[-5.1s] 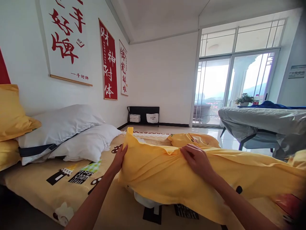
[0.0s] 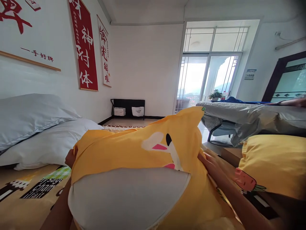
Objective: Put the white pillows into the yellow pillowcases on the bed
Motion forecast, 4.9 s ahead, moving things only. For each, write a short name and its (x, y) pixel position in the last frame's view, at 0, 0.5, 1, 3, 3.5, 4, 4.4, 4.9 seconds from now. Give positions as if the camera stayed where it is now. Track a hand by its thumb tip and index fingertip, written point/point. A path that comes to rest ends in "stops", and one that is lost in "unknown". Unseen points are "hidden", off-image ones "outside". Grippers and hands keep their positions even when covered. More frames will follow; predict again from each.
white pillow in yellow rabbit-print pillowcase: (141, 172) (144, 173) (147, 174) hidden (154, 189) (147, 187) (150, 191) (152, 189)

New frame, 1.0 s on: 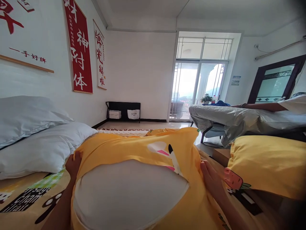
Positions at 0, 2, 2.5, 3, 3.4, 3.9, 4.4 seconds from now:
white pillow in yellow rabbit-print pillowcase: (141, 178) hidden (148, 193) (141, 192) (144, 195) (146, 193) (149, 192)

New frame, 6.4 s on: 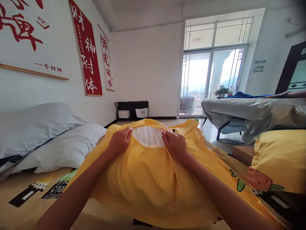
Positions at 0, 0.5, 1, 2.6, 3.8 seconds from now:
white pillow in yellow rabbit-print pillowcase: (153, 169) (148, 186) (145, 180) (155, 170) (152, 163)
left hand: (130, 131)/(128, 136) (116, 157)/(116, 154) unknown
right hand: (164, 132)/(168, 141) (171, 157)/(172, 153) (173, 136)/(170, 137) (218, 136)/(212, 132) unknown

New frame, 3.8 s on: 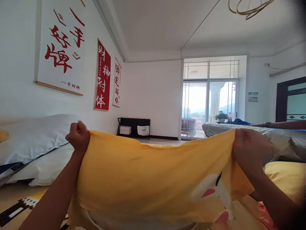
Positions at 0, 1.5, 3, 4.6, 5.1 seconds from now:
white pillow in yellow rabbit-print pillowcase: (155, 182) (141, 185) (145, 193) (139, 188) (139, 193)
left hand: (84, 124)/(85, 131) (84, 155)/(84, 160) (75, 159)/(73, 167) (73, 163)/(71, 173) (71, 160)/(66, 170)

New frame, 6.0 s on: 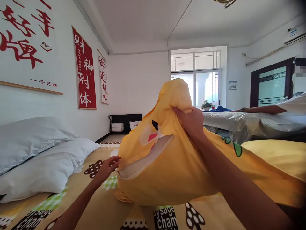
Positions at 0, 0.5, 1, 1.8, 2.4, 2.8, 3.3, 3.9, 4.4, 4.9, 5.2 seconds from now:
white pillow in yellow rabbit-print pillowcase: (167, 157) (153, 143) (152, 145) (151, 139) (123, 197) (121, 208) (118, 207) (118, 203) (118, 202) (122, 200) (121, 203)
left hand: (120, 161)/(121, 159) (127, 121)/(125, 101) (130, 102)/(132, 103) (106, 68)/(114, 78) unknown
right hand: (173, 108)/(180, 114) (168, 92)/(185, 113) (170, 99)/(179, 113) (184, 107)/(189, 122) outside outside outside (166, 227)/outside (153, 211)/(156, 219) (161, 217)/(170, 227) outside/(175, 228)

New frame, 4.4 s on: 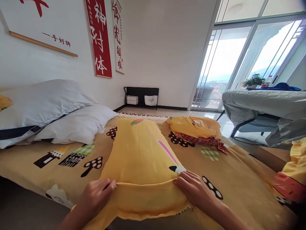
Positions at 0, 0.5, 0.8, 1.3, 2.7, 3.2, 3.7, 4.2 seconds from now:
left hand: (110, 186)/(116, 187) (142, 176)/(133, 181) (120, 195)/(110, 198) (129, 187)/(130, 181) (121, 172)/(119, 179) (131, 186)/(119, 187) (126, 173)/(115, 181) (128, 168)/(124, 173)
right hand: (177, 181)/(178, 187) (181, 185)/(189, 194) (189, 202)/(198, 199) (177, 178)/(182, 187) (175, 176)/(181, 180) (182, 168)/(183, 172) (171, 160)/(172, 164) (169, 162)/(169, 160)

